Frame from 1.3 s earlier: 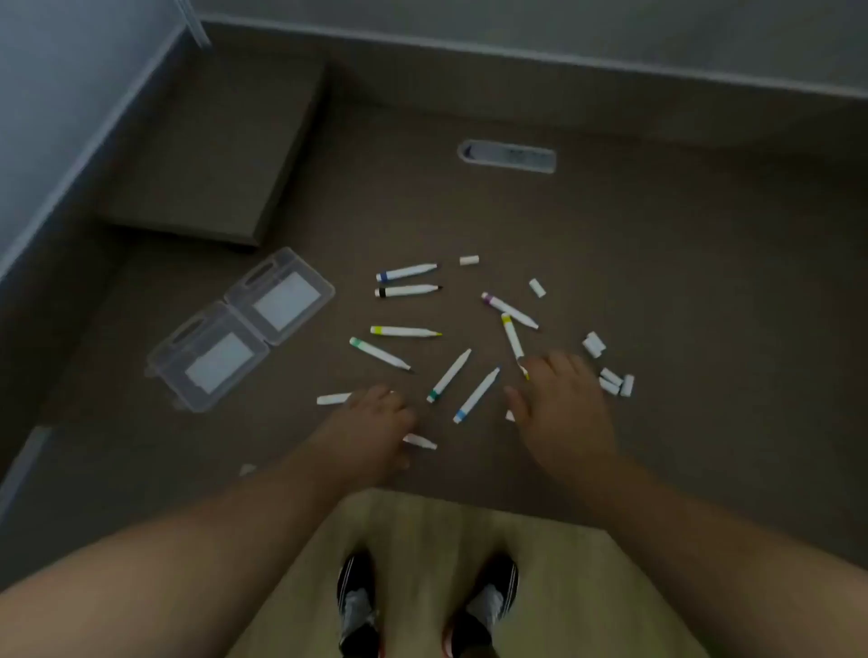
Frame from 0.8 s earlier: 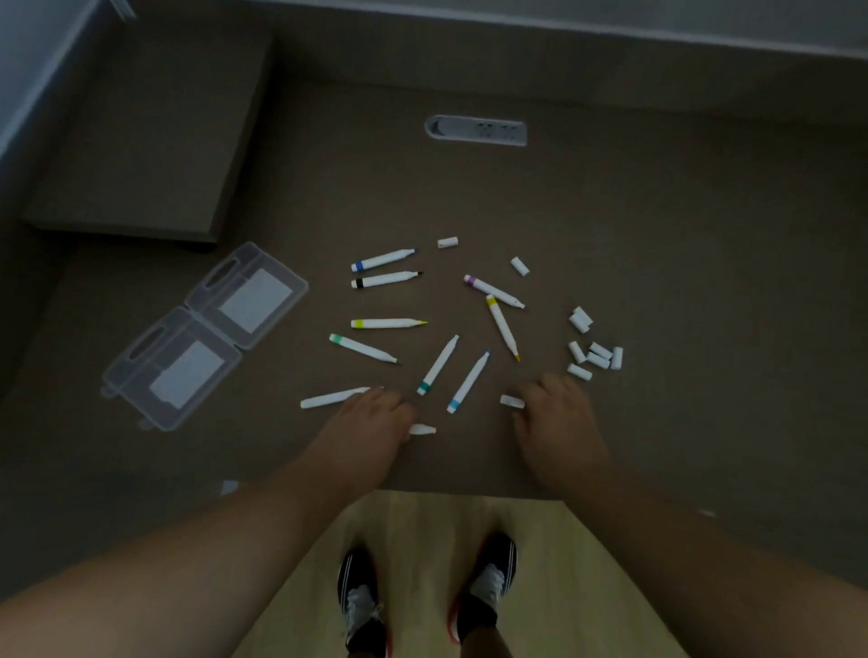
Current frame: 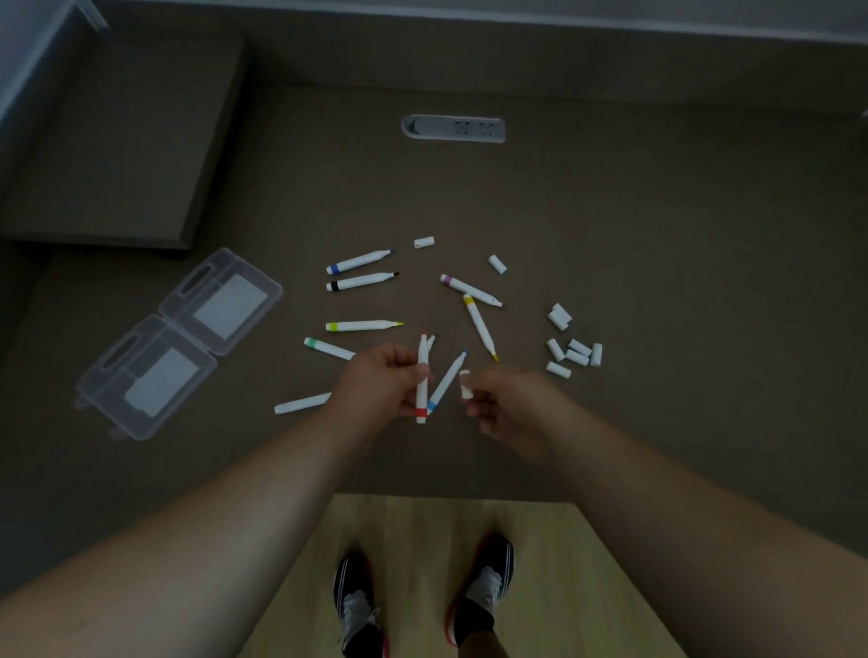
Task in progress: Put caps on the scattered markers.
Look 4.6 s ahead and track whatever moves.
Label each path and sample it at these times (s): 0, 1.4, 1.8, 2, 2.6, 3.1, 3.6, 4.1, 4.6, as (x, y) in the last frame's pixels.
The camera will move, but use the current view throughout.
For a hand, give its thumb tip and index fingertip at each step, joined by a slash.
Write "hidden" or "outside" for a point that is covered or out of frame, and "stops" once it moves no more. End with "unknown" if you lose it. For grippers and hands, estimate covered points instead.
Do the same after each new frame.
red-banded marker: (422, 380) (451, 362) (455, 359) (458, 356) (464, 360) (466, 358) (471, 339) (472, 339) (471, 346)
plain white cap: (465, 384) (494, 403) stops
white cap with lime end: (557, 369) (557, 369) (516, 368) (498, 370) (532, 382) stops
white cap with yellow end: (555, 349) (555, 349) (555, 349) (555, 349) (555, 349) (554, 346) (526, 349) (540, 353) (543, 359)
left hand: (423, 367)/(426, 361) (452, 351)/(455, 344) (458, 347)/(460, 343) (460, 344)/(463, 338) (467, 348)/(467, 343) (466, 346)/(469, 343) (473, 330)/(474, 323) (474, 328)/(476, 322) (472, 335)/(473, 329)
right hand: (460, 384)/(455, 387) (565, 381)/(564, 364) (515, 365)/(521, 373) (494, 372)/(488, 362) (532, 379)/(537, 386) (555, 340)/(562, 346) (526, 350)/(528, 353) (541, 353)/(541, 360) (589, 347)/(576, 341)

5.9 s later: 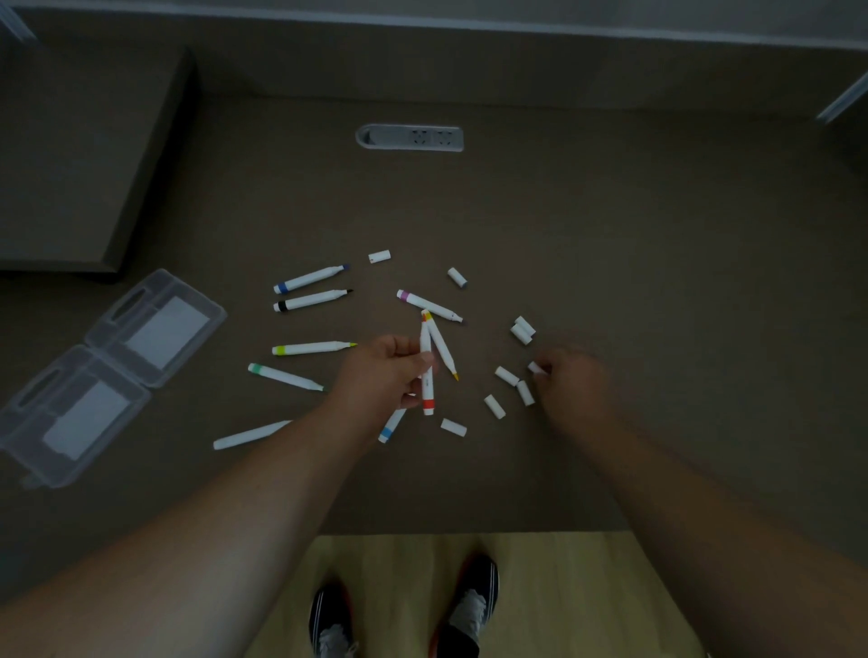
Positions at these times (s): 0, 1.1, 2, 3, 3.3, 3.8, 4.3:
red-banded marker: (427, 368) (440, 364) (437, 369) (456, 356) (441, 363) (427, 363) (423, 361)
white cap with green end: (525, 392) (479, 399) (530, 407) stops
white cap with black end: (563, 368) (563, 368) (563, 368) (499, 375) (496, 349) (489, 363) (489, 363)
left hand: (428, 356)/(431, 351) (441, 350)/(445, 346) (441, 359)/(442, 355) (456, 345)/(458, 338) (443, 352)/(445, 346) (429, 350)/(430, 344) (424, 348)/(424, 341)
right hand: (541, 370)/(536, 373) (477, 405)/(477, 400) (584, 383)/(557, 357) (490, 369)/(492, 376) (495, 353)/(495, 347) (507, 335)/(505, 329) (517, 329)/(520, 329)

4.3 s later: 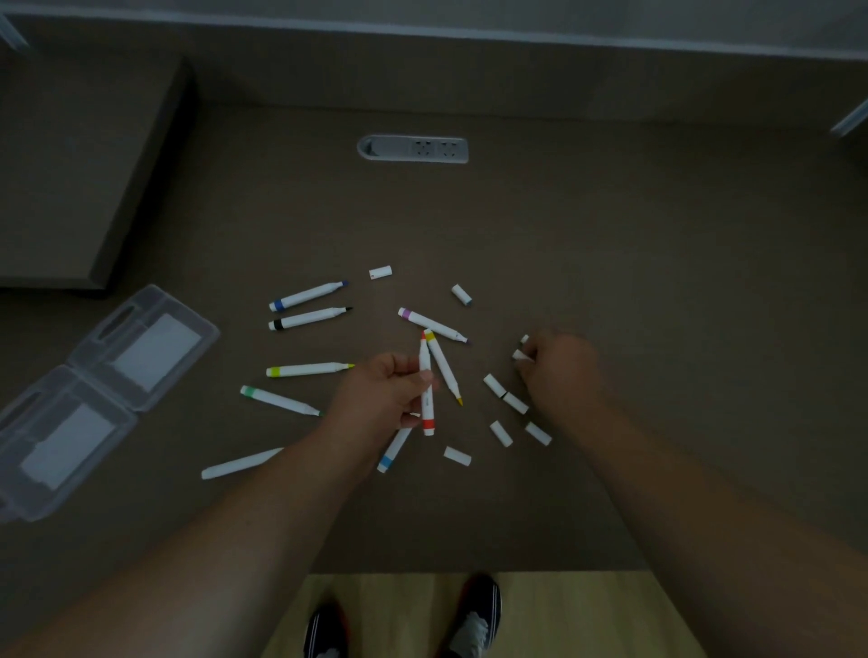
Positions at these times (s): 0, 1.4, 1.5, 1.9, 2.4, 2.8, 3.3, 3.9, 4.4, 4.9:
red-banded marker: (426, 387) (416, 369) (407, 367) (380, 359) (349, 335) (345, 298) (330, 307) (291, 314) (273, 306) (300, 322)
white cap with purple end: (521, 355) (515, 361) (512, 362) hidden hidden hidden (509, 369) stops
white cap with light blue end: (461, 294) (461, 294) (461, 294) (461, 294) (452, 291) (406, 312) (430, 297) hidden hidden (440, 298)
white cap with red end: (381, 273) (381, 273) (381, 273) (381, 273) (381, 273) (381, 273) (381, 273) (379, 272) (357, 288) (370, 323)
left hand: (427, 372)/(426, 364) (423, 354)/(426, 349) (417, 355)/(420, 349) (395, 351)/(398, 343) (372, 333)/(377, 329) (371, 297)/(374, 293) (356, 307)/(361, 302) (325, 314)/(329, 308) (314, 305)/(319, 301) (336, 314)/(341, 305)
right hand: (525, 350)/(527, 350) (515, 362)/(519, 363) (512, 364)/(516, 365) (500, 319)/(492, 313) (453, 292)/(449, 283) (402, 308)/(399, 311) (429, 293)/(429, 298) (392, 272)/(380, 258) (349, 284)/(355, 288) (364, 311)/(363, 322)

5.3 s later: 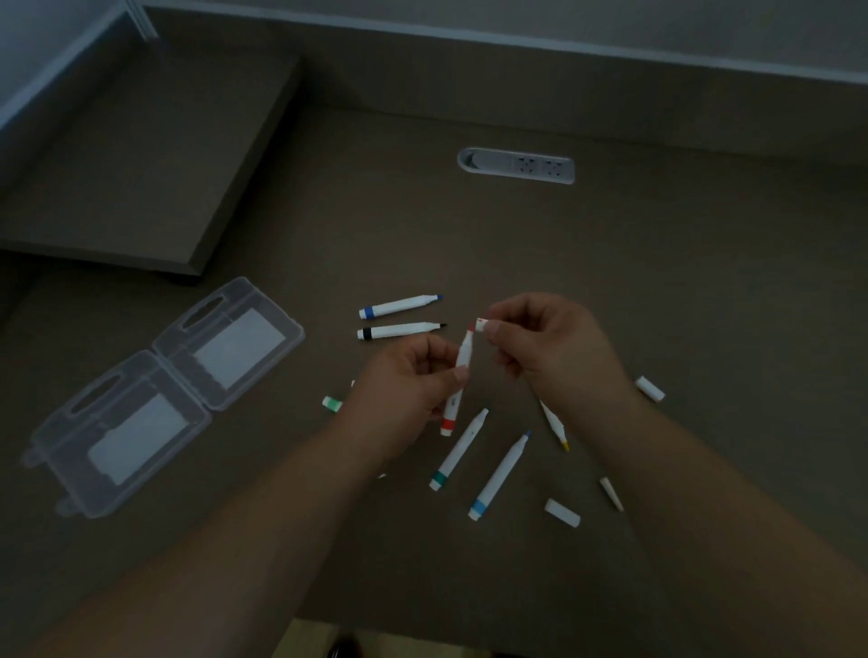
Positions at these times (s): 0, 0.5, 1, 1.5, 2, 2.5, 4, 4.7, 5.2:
red-banded marker: (457, 384) (466, 397) (438, 411) (313, 450) stops
all-white marker: (354, 480) (354, 480) (354, 480) (354, 480) (344, 492) (447, 432) (508, 441) (506, 459) (502, 472)
plain white cap: (563, 513) (563, 513) (563, 513) (563, 513) (563, 513) (563, 513) (563, 413) (561, 423) (524, 438)
white cap with red end: (484, 326) (493, 371) (464, 390) (351, 448) stops
left hand: (463, 370)/(469, 362) (469, 397)/(477, 392) (436, 414)/(445, 405) (317, 450)/(329, 434) (341, 505)/(346, 489) (451, 421)/(451, 409) (505, 427)/(510, 416) (489, 450)/(503, 446) (485, 455)/(502, 453)
right hand: (484, 323)/(484, 321) (483, 371)/(476, 370) (472, 392)/(464, 362) (513, 407)/(512, 400) (510, 407)/(506, 403) (556, 500)/(567, 497) (569, 428)/(547, 399) (572, 425)/(542, 416) (532, 444)/(530, 444)

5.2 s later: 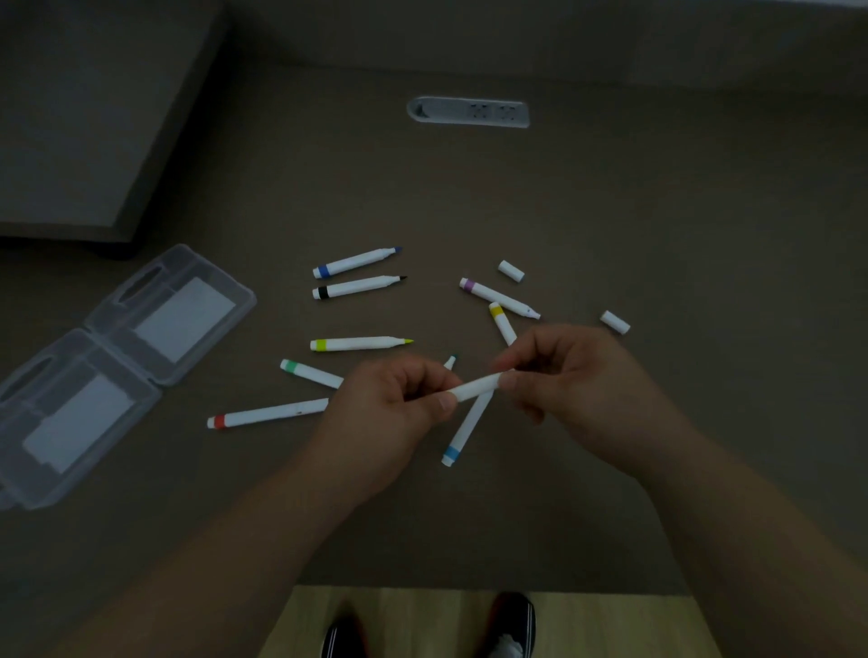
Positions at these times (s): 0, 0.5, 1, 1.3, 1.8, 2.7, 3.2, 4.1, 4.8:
all-white marker: (458, 393) (349, 462) (332, 457) (309, 457) stops
light-blue-banded marker: (468, 425) (468, 425) (468, 425) (468, 425) (506, 398) (517, 357) (490, 374) (537, 372) (530, 378)
plain white cap: (494, 381) (393, 457) (357, 451) (336, 453) (336, 453) hidden hidden hidden hidden
white cap with lime end: (586, 424) (586, 424) (586, 424) (586, 424) (586, 424) (586, 424) (585, 423) (583, 415) (575, 439)
white cap with yellow end: hidden hidden hidden (601, 390) (604, 384) (556, 406) (541, 443) stops
left hand: (451, 395)/(467, 389) (359, 470)/(371, 460) (338, 471)/(338, 448) (491, 413)/(478, 395) (502, 408)/(500, 384) (516, 337)/(528, 326) (492, 354)/(501, 344) (540, 349)/(546, 338) (530, 359)/(541, 346)
right hand: (497, 376)/(493, 374) (544, 377)/(531, 368) (572, 363)/(562, 361) (611, 366)/(601, 363) (600, 381)/(593, 369) (548, 408)/(548, 398) (580, 404)/(582, 387) (580, 412)/(561, 400) (609, 408)/(606, 396)

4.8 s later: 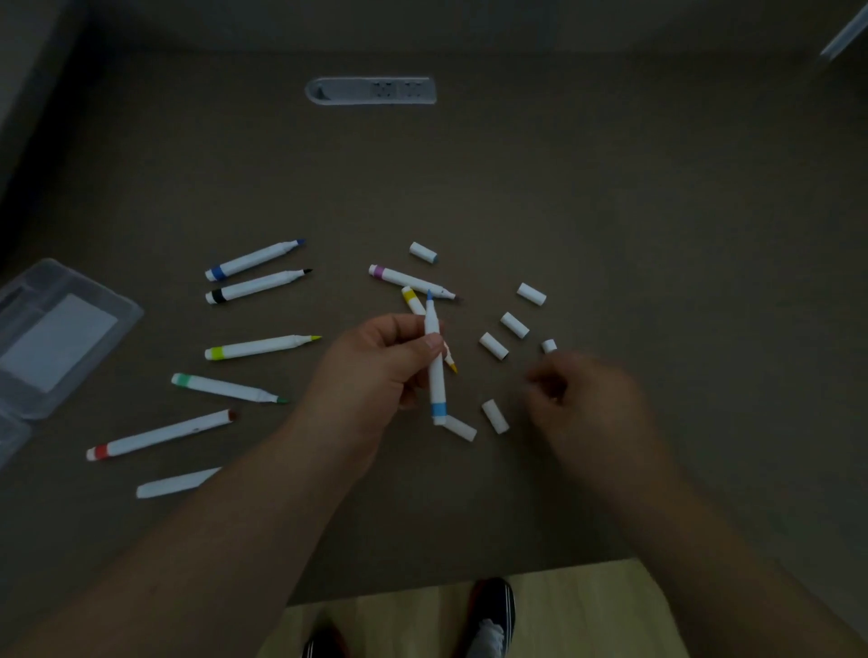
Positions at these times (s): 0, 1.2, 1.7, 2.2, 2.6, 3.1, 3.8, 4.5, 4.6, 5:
light-blue-banded marker: (435, 361) (467, 347) (455, 353) (438, 350) (447, 339) (447, 341) (371, 321) (347, 282) (359, 276) (388, 316)
white cap with black end: (494, 346) (494, 346) (494, 346) (485, 340) (501, 358) (484, 363) (484, 367) (484, 367) hidden hidden
white cap with purple end: (514, 326) (514, 326) (514, 326) (500, 338) (487, 350) (481, 343) (481, 343) hidden hidden hidden
white cap with light blue end: (423, 252) (423, 252) (423, 252) (423, 252) (423, 252) (423, 252) (422, 251) (439, 302) (443, 316) (455, 319)
left hand: (434, 342)/(445, 326) (465, 327)/(479, 316) (450, 335)/(464, 322) (437, 331)/(448, 319) (445, 322)/(455, 308) (442, 326)/(455, 314) (379, 307)/(386, 296) (361, 271)/(374, 258) (370, 265)/(382, 251) (402, 305)/(413, 284)
right hand: (524, 382)/(521, 370) (498, 405)/(497, 384) (505, 380)/(498, 358) (482, 340)/(471, 326) (491, 351)/(497, 344) (474, 368)/(472, 348) (422, 244)/(426, 226) (427, 289)/(416, 295) (428, 304)/(417, 309) (452, 326)/(443, 305)

